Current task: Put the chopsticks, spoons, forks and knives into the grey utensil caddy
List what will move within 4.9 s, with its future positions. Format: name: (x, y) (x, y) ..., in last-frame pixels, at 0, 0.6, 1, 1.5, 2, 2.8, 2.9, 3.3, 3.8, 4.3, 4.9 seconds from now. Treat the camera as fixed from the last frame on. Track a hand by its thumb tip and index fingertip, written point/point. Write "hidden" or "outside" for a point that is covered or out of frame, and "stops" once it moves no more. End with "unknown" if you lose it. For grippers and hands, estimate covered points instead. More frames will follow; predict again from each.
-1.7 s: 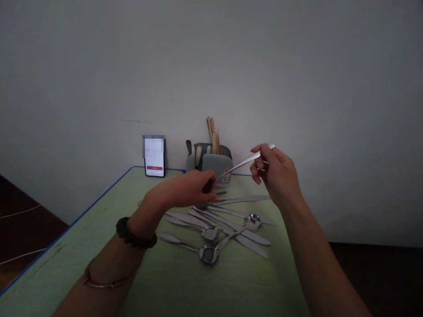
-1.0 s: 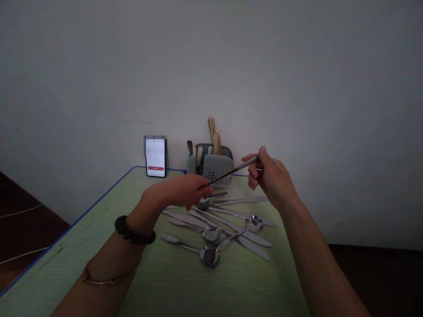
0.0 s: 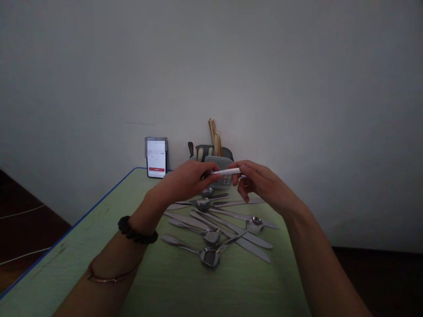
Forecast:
long steel spoon: (210, 174) (205, 175) (203, 176) (203, 177) (202, 178) (224, 171) (230, 162) (211, 130) (205, 144) (205, 145) (209, 143)
left hand: (221, 177)/(220, 177) (219, 176)/(216, 182) (217, 176)/(211, 188) (217, 177)/(211, 184) (218, 178)/(209, 185) (209, 184)/(210, 186) (203, 180)/(202, 183) (190, 169)/(187, 168) (193, 172)/(192, 156) (194, 172)/(192, 156) (193, 182)/(187, 178)
right hand: (238, 167)/(229, 171) (233, 168)/(236, 188) (229, 176)/(232, 191) (227, 182)/(219, 180) (226, 182)/(220, 187) (247, 152)/(243, 156) (259, 143)/(254, 146) (225, 104)/(223, 111) (203, 136)/(204, 139) (205, 135)/(203, 134) (223, 181)/(221, 178)

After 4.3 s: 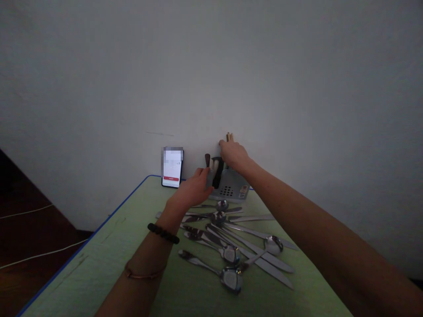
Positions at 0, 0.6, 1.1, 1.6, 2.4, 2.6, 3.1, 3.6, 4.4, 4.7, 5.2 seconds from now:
round steel spoon: (258, 256) (258, 256) (258, 256) (259, 262) (271, 252) (271, 252) (268, 249) (267, 246) (260, 230) (255, 228) (251, 218)
left hand: (212, 186)/(210, 169) (211, 196)/(204, 191) (222, 235)/(223, 216) (222, 233)/(223, 226) (229, 252)/(235, 241) (226, 241)/(231, 239) (221, 234)/(227, 224) (222, 234)/(225, 219) (229, 243)/(233, 221) (224, 230)/(231, 222) (215, 212)/(215, 214)
right hand: (224, 149)/(221, 147) (245, 199)/(241, 194) (242, 235)/(240, 220) (245, 234)/(240, 227) (246, 242)/(246, 240) (248, 237)/(246, 240) (242, 249)/(247, 243) (243, 245)/(245, 241) (275, 218)/(274, 226) (269, 221)/(267, 228) (275, 214)/(266, 214)

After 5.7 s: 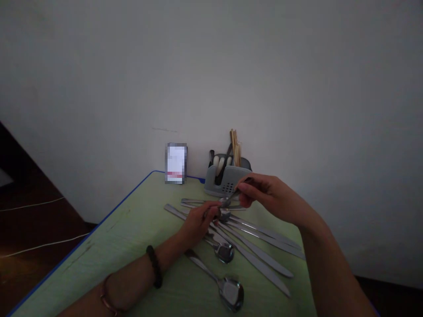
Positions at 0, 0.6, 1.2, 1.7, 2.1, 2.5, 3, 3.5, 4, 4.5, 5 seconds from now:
round steel spoon: (234, 195) (239, 193) (226, 151) (220, 163) stops
round steel spoon: (208, 202) (208, 202) (208, 202) (208, 202) (208, 202) (208, 202) (208, 202) (211, 201) (214, 209) (227, 211) (240, 213)
left hand: (215, 207)/(220, 205) (218, 209)/(220, 207) (216, 205)/(216, 214) (216, 205)/(216, 214) (216, 207)/(217, 216) (217, 209)/(217, 215) (216, 218)/(218, 208) (214, 215)/(215, 205) (211, 213)/(211, 208) (216, 211)/(218, 212) (221, 214)/(220, 211)
right hand: (239, 186)/(238, 194) (251, 184)/(251, 187) (230, 139)/(227, 144) (217, 156)/(218, 158) (220, 155)/(219, 154) (238, 172)/(232, 169) (245, 231)/(241, 223) (244, 231)/(237, 222) (245, 232)/(237, 222) (247, 227)/(244, 208) (266, 216)/(262, 206)

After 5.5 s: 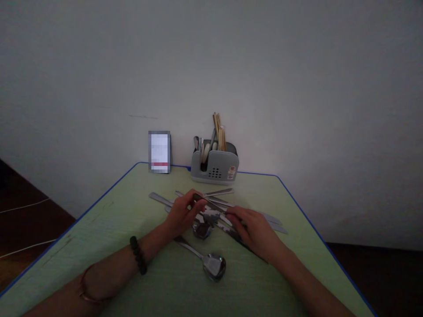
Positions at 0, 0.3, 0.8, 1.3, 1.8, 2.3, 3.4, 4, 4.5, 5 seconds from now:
round steel spoon: (220, 209) (233, 180) (247, 145) (234, 153) (230, 148) (227, 148) (230, 159) (230, 160) (229, 157) (224, 118)
left hand: (205, 199)/(202, 204) (198, 180)/(200, 190) (221, 155)/(223, 171) (213, 145)/(222, 166) (216, 145)/(216, 154) (216, 149)/(214, 150) (219, 158)/(218, 160) (220, 160)/(221, 158) (220, 157)/(214, 167) (199, 176)/(194, 181)
right hand: (227, 219)/(220, 214) (235, 181)/(233, 188) (237, 139)/(239, 146) (239, 136)/(237, 144) (270, 123)/(261, 130) (266, 126)/(257, 128) (252, 152)/(245, 157) (249, 151)/(243, 160) (247, 144)/(246, 153) (235, 103)/(233, 116)

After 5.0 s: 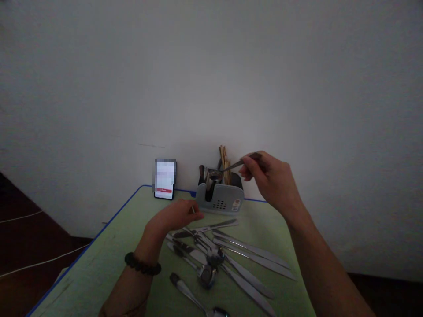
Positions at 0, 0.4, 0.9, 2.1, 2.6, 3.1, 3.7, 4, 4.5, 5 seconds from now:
round steel spoon: (233, 166) (211, 177) stops
round steel soup spoon: (215, 256) (215, 256) (215, 256) hidden (222, 250) (230, 249) (225, 259) (225, 259) (225, 259) (216, 260)
steel table knife: (244, 284) (244, 284) (244, 284) (244, 284) (244, 284) (244, 284) (239, 294) (235, 288) stops
left hand: (204, 214)/(198, 216) (206, 222)/(203, 220) (209, 225)/(206, 223) (193, 247)/(201, 238) (201, 231)/(200, 231) (209, 243)/(207, 241) (203, 259)/(208, 234) (212, 302)/(221, 260) (206, 264)/(207, 239) (205, 261)/(210, 246)
right hand: (245, 158)/(242, 166) (211, 172)/(211, 170) (211, 166)/(211, 168) (219, 261)/(219, 247) (233, 246)/(226, 244) (235, 240)/(231, 239) (227, 277)/(229, 238) (242, 255)/(240, 237) (237, 261)/(232, 236) (235, 257)/(231, 241)

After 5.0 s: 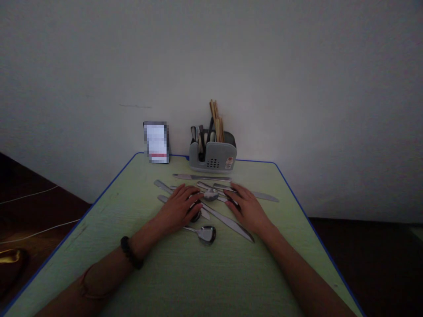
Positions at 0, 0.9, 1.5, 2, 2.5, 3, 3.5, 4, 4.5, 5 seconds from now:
round steel soup spoon: (204, 195) (201, 199) (201, 202) (202, 199) (211, 169) (236, 161) (237, 171) (233, 169) (236, 171) (232, 179)
left hand: (200, 205)/(205, 196) (194, 198)/(193, 198) (195, 199)/(192, 200) (195, 198)/(194, 199) (206, 169)/(206, 172) (199, 166)/(202, 165) (208, 177)/(210, 173) (206, 173)/(210, 171) (199, 170)/(200, 175) (201, 174)/(202, 177)
right hand: (227, 202)/(225, 191) (229, 201)/(225, 191) (225, 209)/(225, 188) (225, 208)/(224, 191) (221, 176)/(217, 170) (248, 176)/(246, 186) (238, 188)/(242, 200) (240, 183)/(236, 190) (242, 180)/(232, 182) (229, 187)/(232, 199)

